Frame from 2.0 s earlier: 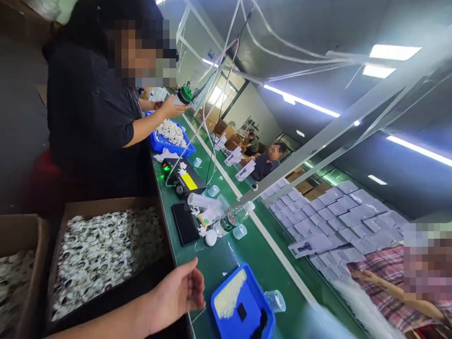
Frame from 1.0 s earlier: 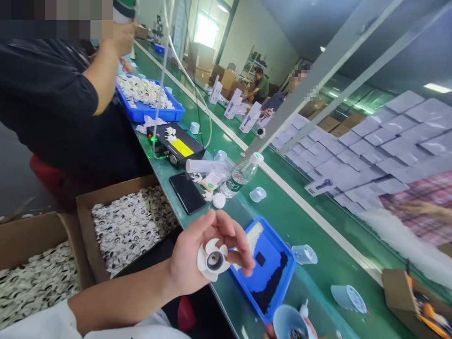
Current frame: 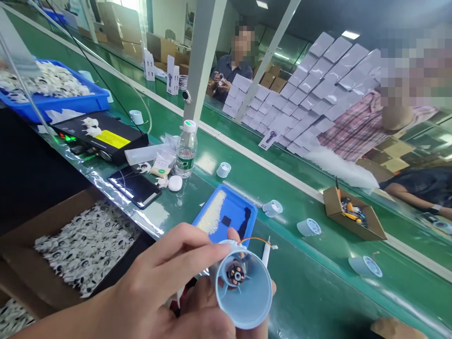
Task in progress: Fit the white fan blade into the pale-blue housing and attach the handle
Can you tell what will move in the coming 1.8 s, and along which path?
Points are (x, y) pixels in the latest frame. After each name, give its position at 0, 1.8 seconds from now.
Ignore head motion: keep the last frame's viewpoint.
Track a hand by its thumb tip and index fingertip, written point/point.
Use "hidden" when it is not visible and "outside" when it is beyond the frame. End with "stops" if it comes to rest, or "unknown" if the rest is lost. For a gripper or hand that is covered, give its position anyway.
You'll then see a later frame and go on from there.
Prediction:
pale-blue fan housing with motor: (242, 286) (136, 243)
left hand: (215, 320)/(234, 247) (154, 260)/(150, 207)
right hand: (266, 280)/(219, 241) (281, 208)/(287, 207)

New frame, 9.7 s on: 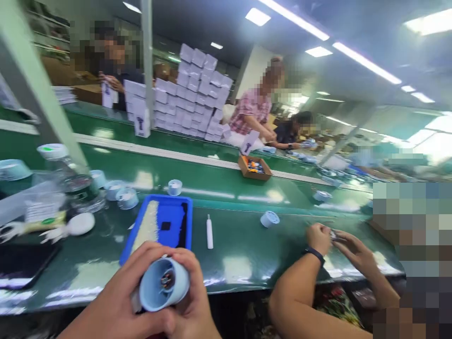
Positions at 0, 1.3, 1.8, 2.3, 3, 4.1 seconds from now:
white fan blade: hidden hidden outside outside (99, 297) outside
pale-blue fan housing with motor: (164, 283) outside outside outside (97, 299) outside
right hand: (342, 251)/(344, 238) outside/(37, 311) outside outside/(35, 296) (106, 298)/(109, 275) unknown

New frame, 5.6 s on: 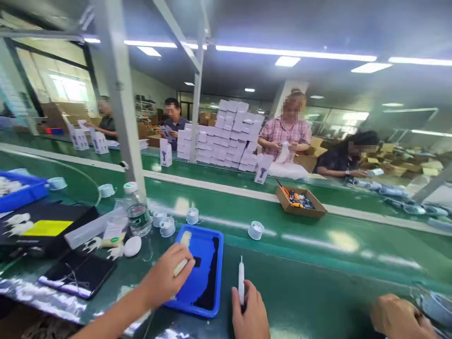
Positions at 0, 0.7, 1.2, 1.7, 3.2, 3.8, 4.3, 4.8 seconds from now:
pale-blue fan housing with red wire: (256, 230) (256, 230) (270, 230) (167, 239) (198, 238) (201, 238) stops
white-handled screwdriver tool: (241, 281) (259, 274) (269, 271) (247, 258) (219, 234) (229, 235) (233, 239) (234, 243)

